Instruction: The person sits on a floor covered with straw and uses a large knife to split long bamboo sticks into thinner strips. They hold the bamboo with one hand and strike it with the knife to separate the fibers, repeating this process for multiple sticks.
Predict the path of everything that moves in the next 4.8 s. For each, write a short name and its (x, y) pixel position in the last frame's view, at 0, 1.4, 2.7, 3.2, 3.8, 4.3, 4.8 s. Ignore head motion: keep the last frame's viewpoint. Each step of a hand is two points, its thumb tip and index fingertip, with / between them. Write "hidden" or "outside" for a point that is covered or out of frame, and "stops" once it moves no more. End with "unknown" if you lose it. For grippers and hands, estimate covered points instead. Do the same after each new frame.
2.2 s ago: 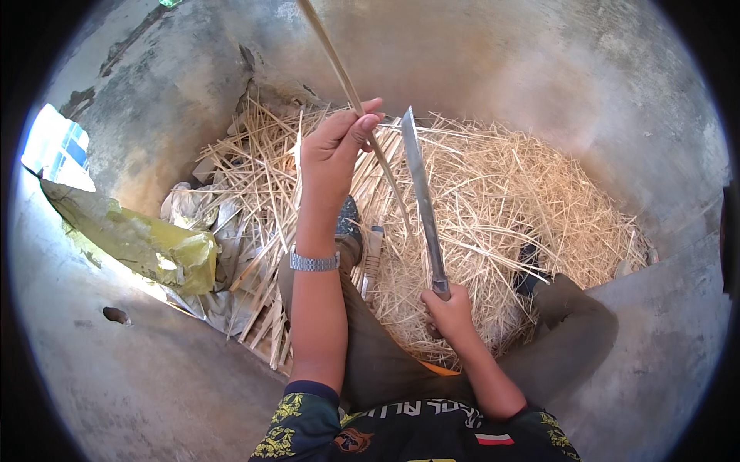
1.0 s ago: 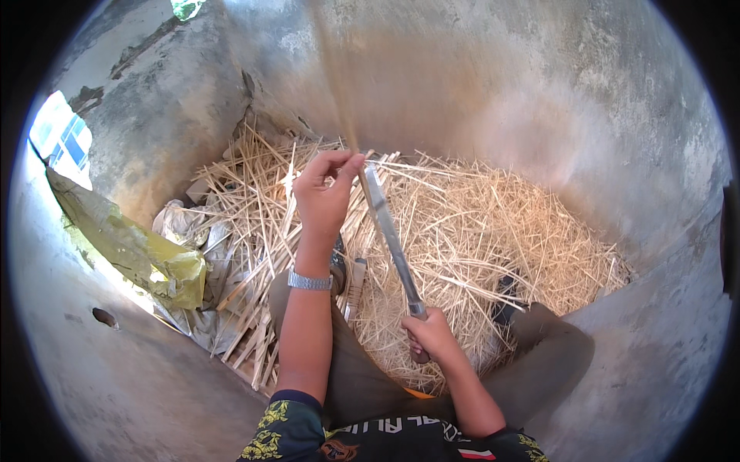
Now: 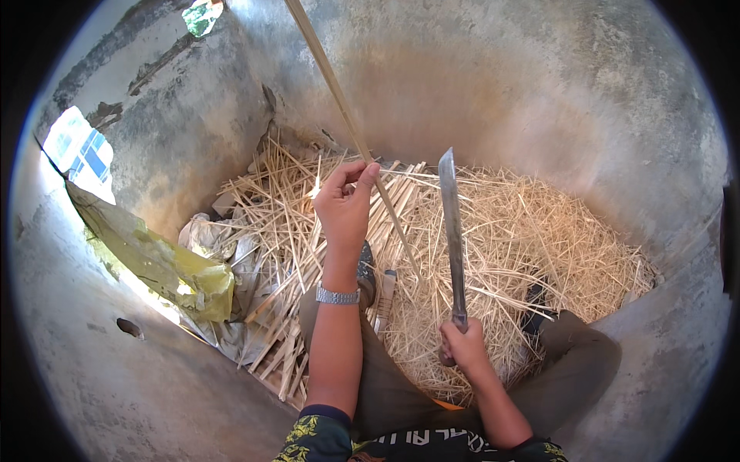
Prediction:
long bamboo strip: (364, 154) (393, 191) (365, 189) (328, 225) (301, 205) (316, 192) (458, 190)
large knife with wooden handle: (456, 252) (423, 286) (424, 303) (434, 314) (451, 312) (462, 330) (480, 305)
left hand: (374, 169)/(368, 167) (395, 179)/(384, 175) (352, 162)/(345, 162) (249, 171)/(252, 170) (244, 175)/(256, 166) (197, 116)/(241, 87) outside/(409, 20)
right hand: (438, 327)/(446, 339) (424, 345)/(431, 355) (421, 332)/(424, 338) (432, 343)/(434, 353) (446, 338)/(450, 344) (478, 360)/(489, 356) (499, 375)/(510, 378)

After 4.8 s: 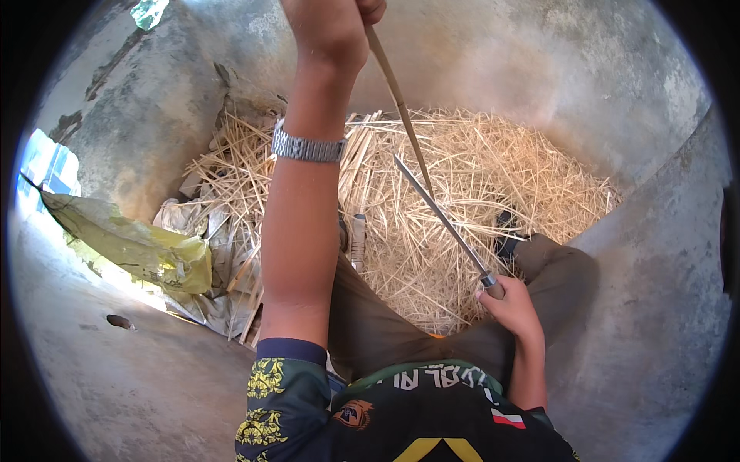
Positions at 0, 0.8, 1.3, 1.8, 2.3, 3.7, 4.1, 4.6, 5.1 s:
long bamboo strip: (397, 92) (465, 146) (453, 126) (437, 103) (302, 90) (362, 130) (366, 144) (349, 138) (338, 157)
large knife with wooden handle: (449, 226) (471, 183) (431, 139) (436, 242) (438, 221) (373, 162) (383, 187) (386, 227) (409, 259)
left hand: outside outside/(503, 21) outside outside unknown
right hand: (480, 295)/(491, 298) (450, 225)/(458, 236) (426, 215)/(429, 226) (435, 263)/(439, 267) (435, 257)/(438, 261) (389, 246)/(393, 256) (392, 256)/(394, 265) (396, 274)/(399, 276) (405, 286)/(407, 290)

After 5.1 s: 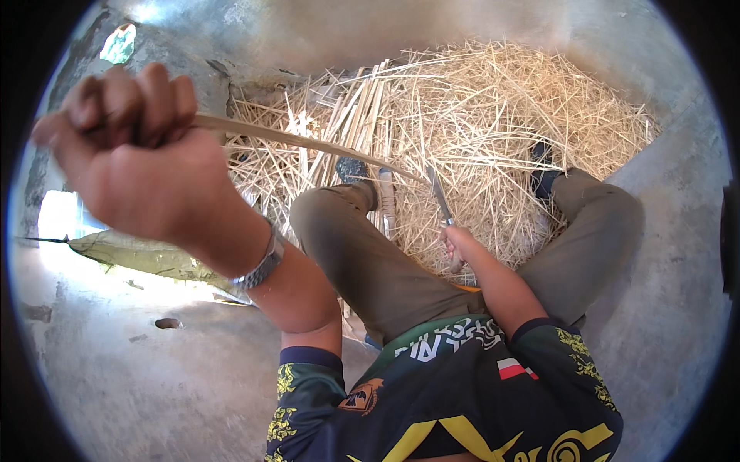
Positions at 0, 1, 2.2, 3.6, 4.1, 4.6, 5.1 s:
long bamboo strip: (272, 135) (298, 90) (305, 104) (271, 134) (254, 143) (270, 161) (291, 147)
large knife with wooden handle: (443, 206) (361, 131) (390, 154) (439, 198) (385, 175) (307, 172) (328, 164)
left hand: (47, 132)/(99, 126) (183, 28)/(227, 30) (195, 36)/(231, 39) (136, 135)/(169, 123) (126, 182)/(177, 174) (125, 208)/(182, 191) (131, 184)/(190, 172)
right hand: (442, 235)/(445, 239) (391, 212)/(394, 212) (419, 211)/(426, 217) (447, 232)/(452, 237) (386, 202)/(394, 206) (366, 226)/(375, 219) (375, 221)/(381, 216)

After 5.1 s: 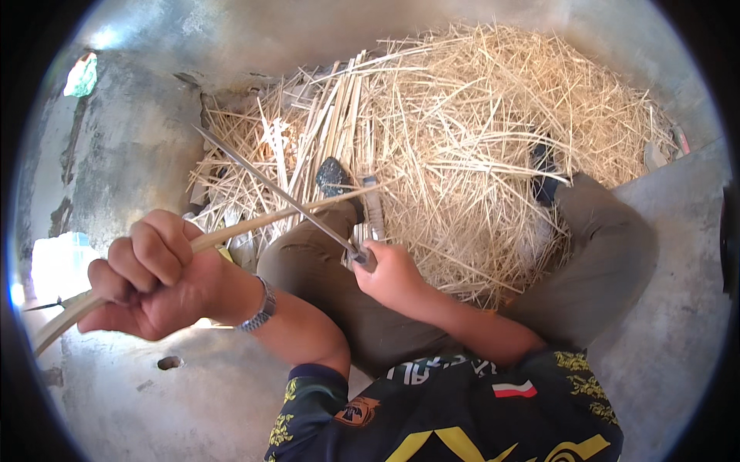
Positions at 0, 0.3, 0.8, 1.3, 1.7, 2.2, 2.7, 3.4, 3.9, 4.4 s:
long bamboo strip: (231, 231) (231, 232) (226, 238) (206, 246) (216, 234) (213, 238) (205, 244) (204, 247) (201, 238) (205, 250)
large knife with wooden handle: (295, 203) (301, 212) (330, 222) (274, 234) (309, 208) (346, 209) (325, 204) (424, 204) (425, 209) (427, 182)
left hand: (85, 336)/(131, 299) (88, 335)/(131, 301) (92, 334)/(133, 302) (93, 333)/(128, 303) (98, 295)/(133, 293) (99, 290)/(129, 297) (95, 320)/(134, 304) (95, 331)/(134, 303) (90, 319)/(129, 291) (160, 429)/(158, 407)
right hand: (355, 263)/(361, 255) (354, 264)/(363, 259) (363, 262)/(370, 263) (356, 278)/(362, 270) (371, 274)/(374, 267) (387, 265)/(394, 270) (392, 255)/(396, 259) (436, 241)/(439, 244) (436, 248)/(442, 251) (434, 223)/(440, 230)

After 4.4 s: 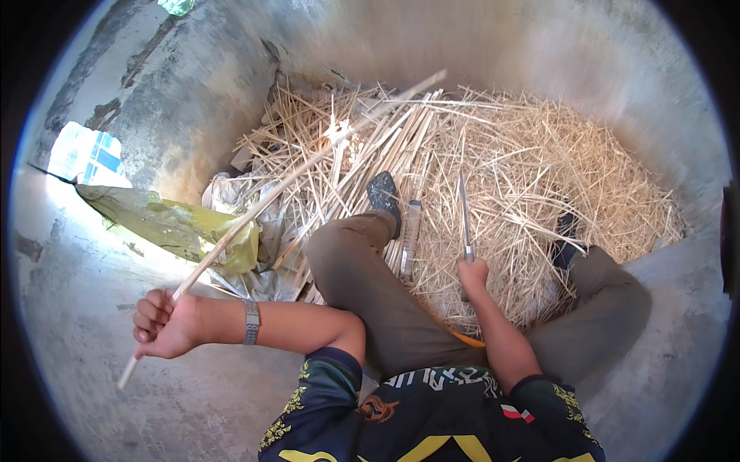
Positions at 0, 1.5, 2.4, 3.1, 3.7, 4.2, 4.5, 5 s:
long bamboo strip: (268, 199) (413, 113) (671, 121) outside (400, 50) (470, 102) (481, 115) (473, 116)
large knife with wooden handle: (466, 222) (617, 178) hidden (646, 148) (578, 116) (508, 148) (570, 172) (566, 172)
left hand: (132, 355)/(144, 330) (199, 207)/(217, 199) (639, 115)/(603, 75) unknown
right hand: (461, 259)/(464, 267) (558, 186)/(546, 188) (656, 120)/(616, 105) (604, 129)/(593, 125) (544, 138)/(548, 150) (485, 256)/(494, 274) (512, 266)/(516, 286) (491, 264)/(496, 288)

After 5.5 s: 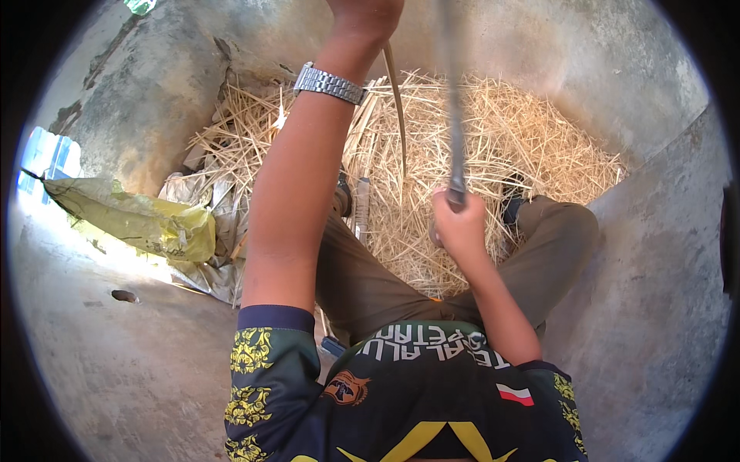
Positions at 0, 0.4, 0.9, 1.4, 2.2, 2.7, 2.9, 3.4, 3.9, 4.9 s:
long bamboo strip: (393, 76) (385, 73) (384, 71) (353, 67) (358, 53) (392, 46) (400, 39) (400, 47) (381, 25) (374, 30)
large knife with wooden handle: (454, 115) (456, 100) (395, 92) (368, 120) (425, 148) (433, 91) (410, 104) (423, 116) (421, 131) (490, 109)
right hand: (429, 195)/(436, 211) (425, 178)/(429, 192) (395, 174)/(404, 189) (394, 185)/(396, 192) (410, 190)/(413, 200) (411, 166)/(412, 178) (416, 180)/(421, 192) (440, 199)/(445, 211) (431, 224)/(438, 234) (439, 219)/(444, 235)

